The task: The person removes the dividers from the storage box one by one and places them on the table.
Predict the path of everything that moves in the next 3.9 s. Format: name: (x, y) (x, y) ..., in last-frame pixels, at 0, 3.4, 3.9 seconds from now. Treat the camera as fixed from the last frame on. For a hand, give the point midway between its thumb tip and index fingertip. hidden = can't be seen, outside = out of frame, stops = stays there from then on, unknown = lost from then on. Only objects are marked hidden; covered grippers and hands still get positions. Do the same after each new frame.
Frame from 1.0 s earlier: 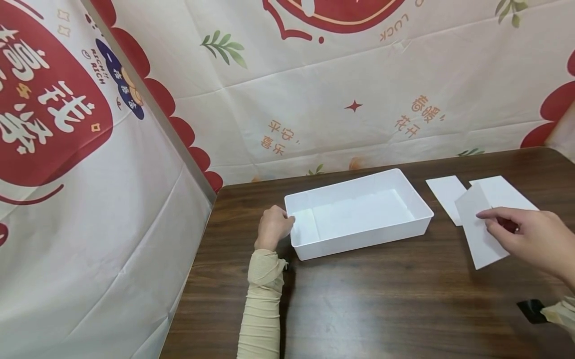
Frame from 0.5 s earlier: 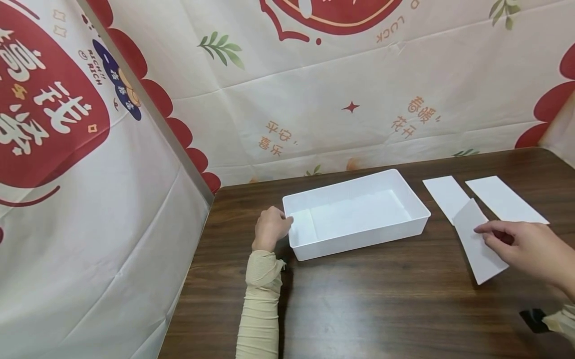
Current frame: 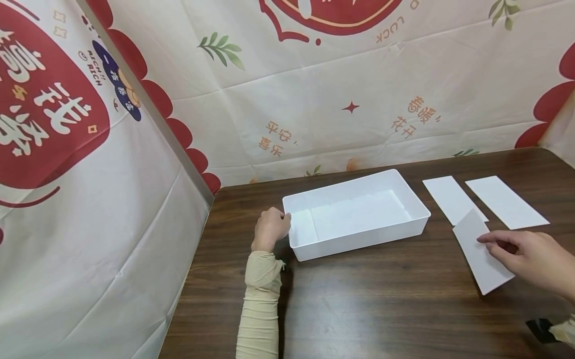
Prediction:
right hand: (492, 245) (473, 225) (424, 212)

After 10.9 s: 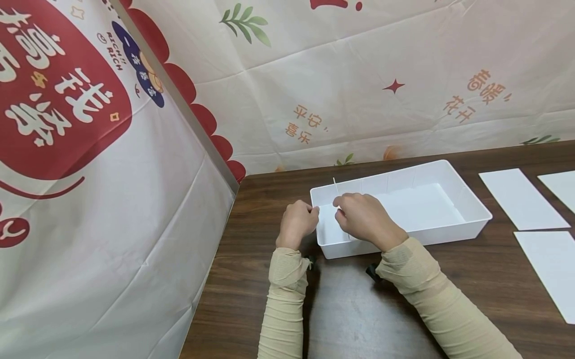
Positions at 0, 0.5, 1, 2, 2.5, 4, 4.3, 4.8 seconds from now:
white plastic divider: (341, 208) (341, 207) (341, 206) (340, 204) (341, 204) (343, 200) stops
right hand: (349, 211) (349, 209) (348, 207) (347, 203) (346, 201) (350, 196) (350, 195) (354, 191)

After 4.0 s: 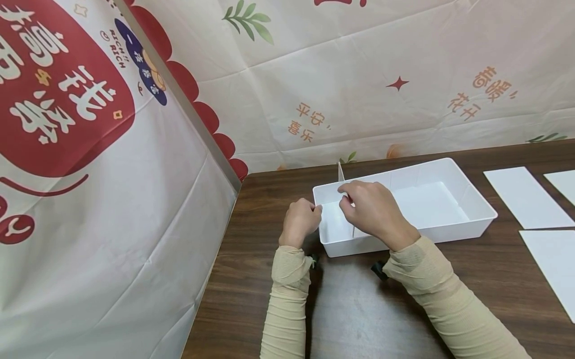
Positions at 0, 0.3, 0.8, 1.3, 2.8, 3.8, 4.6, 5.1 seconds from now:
white plastic divider: (346, 198) (347, 198) (349, 195) (349, 195) (365, 190) (409, 184) (468, 185) hidden
right hand: (353, 195) (354, 193) (358, 190) (358, 189) (375, 183) (420, 176) (481, 177) unknown

